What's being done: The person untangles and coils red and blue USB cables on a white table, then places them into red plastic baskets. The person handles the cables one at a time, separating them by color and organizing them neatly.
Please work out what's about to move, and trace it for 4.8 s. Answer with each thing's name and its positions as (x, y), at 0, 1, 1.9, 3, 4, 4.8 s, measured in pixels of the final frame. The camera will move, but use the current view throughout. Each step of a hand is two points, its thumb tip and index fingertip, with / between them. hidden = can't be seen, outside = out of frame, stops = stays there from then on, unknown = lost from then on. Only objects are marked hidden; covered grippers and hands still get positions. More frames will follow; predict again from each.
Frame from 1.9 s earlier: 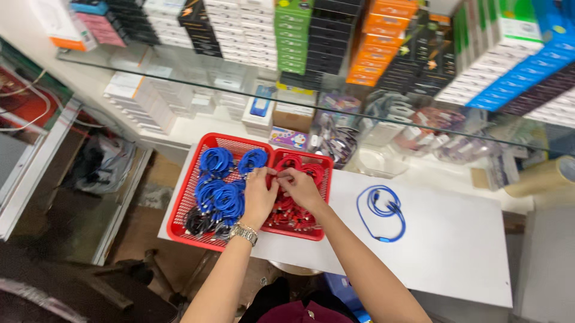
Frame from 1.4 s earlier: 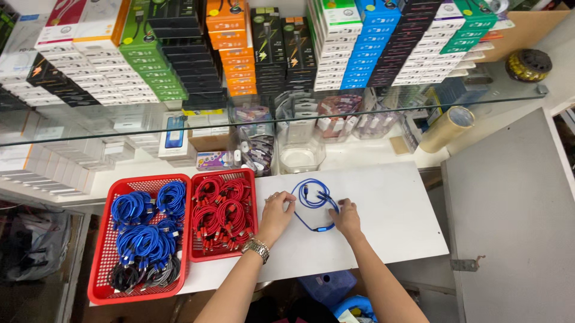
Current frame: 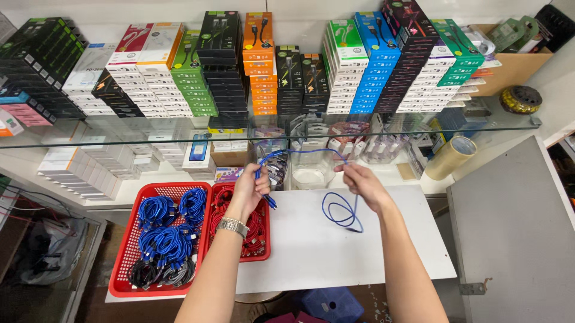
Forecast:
blue braided USB cable: (314, 166) (288, 198) (265, 215) (299, 189) (275, 182) (293, 187)
left hand: (258, 165)/(263, 172) (281, 200)/(275, 205) (243, 165)/(254, 162) (267, 178)/(273, 187) (278, 186)/(279, 198) (294, 192)/(295, 206)
right hand: (346, 169)/(337, 175) (307, 188)/(307, 188) (288, 221)/(284, 225) (328, 193)/(326, 194) (293, 205)/(292, 214) (320, 194)/(312, 196)

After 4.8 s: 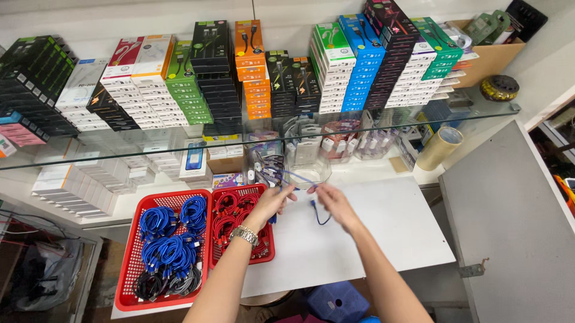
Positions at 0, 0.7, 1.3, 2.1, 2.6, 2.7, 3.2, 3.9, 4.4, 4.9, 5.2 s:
blue braided USB cable: (292, 182) (279, 186) (283, 204) (284, 189) (265, 193) (259, 192) (289, 189) (286, 198) (281, 204) (283, 195) (272, 190)
left hand: (293, 189)/(294, 203) (238, 176)/(243, 179) (280, 176)/(287, 176) (266, 162)/(275, 164) (261, 198)/(261, 191) (263, 202)/(256, 201) (293, 202)/(289, 204) (275, 177)/(280, 185) (287, 204)/(282, 213) (268, 176)/(276, 181) (262, 174)/(269, 173)
right hand: (317, 189)/(310, 192) (343, 202)/(340, 213) (282, 225)/(277, 231) (292, 225)/(290, 226) (324, 214)/(318, 204) (330, 212)/(325, 211) (306, 188)/(299, 194) (308, 193)/(299, 200) (296, 212)/(293, 213) (292, 203)/(289, 197) (281, 210)/(279, 200)

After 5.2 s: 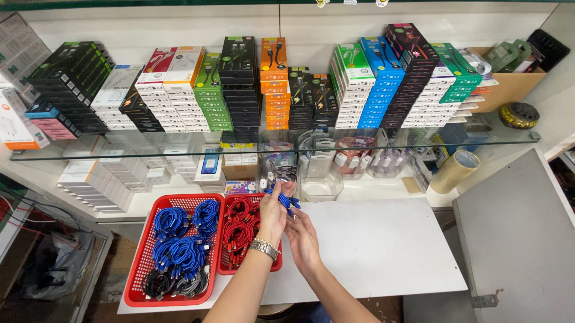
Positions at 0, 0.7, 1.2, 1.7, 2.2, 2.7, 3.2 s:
blue braided USB cable: (286, 200) (288, 202) (291, 224) (297, 210) (252, 216) (214, 212) (214, 212)
left hand: (277, 184)/(284, 184) (292, 195)/(299, 197) (299, 205)/(302, 218) (299, 217)/(297, 206) (248, 217)/(238, 211) (206, 216)/(200, 216) (205, 212)/(199, 212)
right hand: (293, 221)/(292, 211) (295, 208)/(299, 206) (291, 219)/(287, 206) (298, 205)/(301, 204) (259, 212)/(258, 210) (227, 209)/(226, 202) (223, 211)/(226, 201)

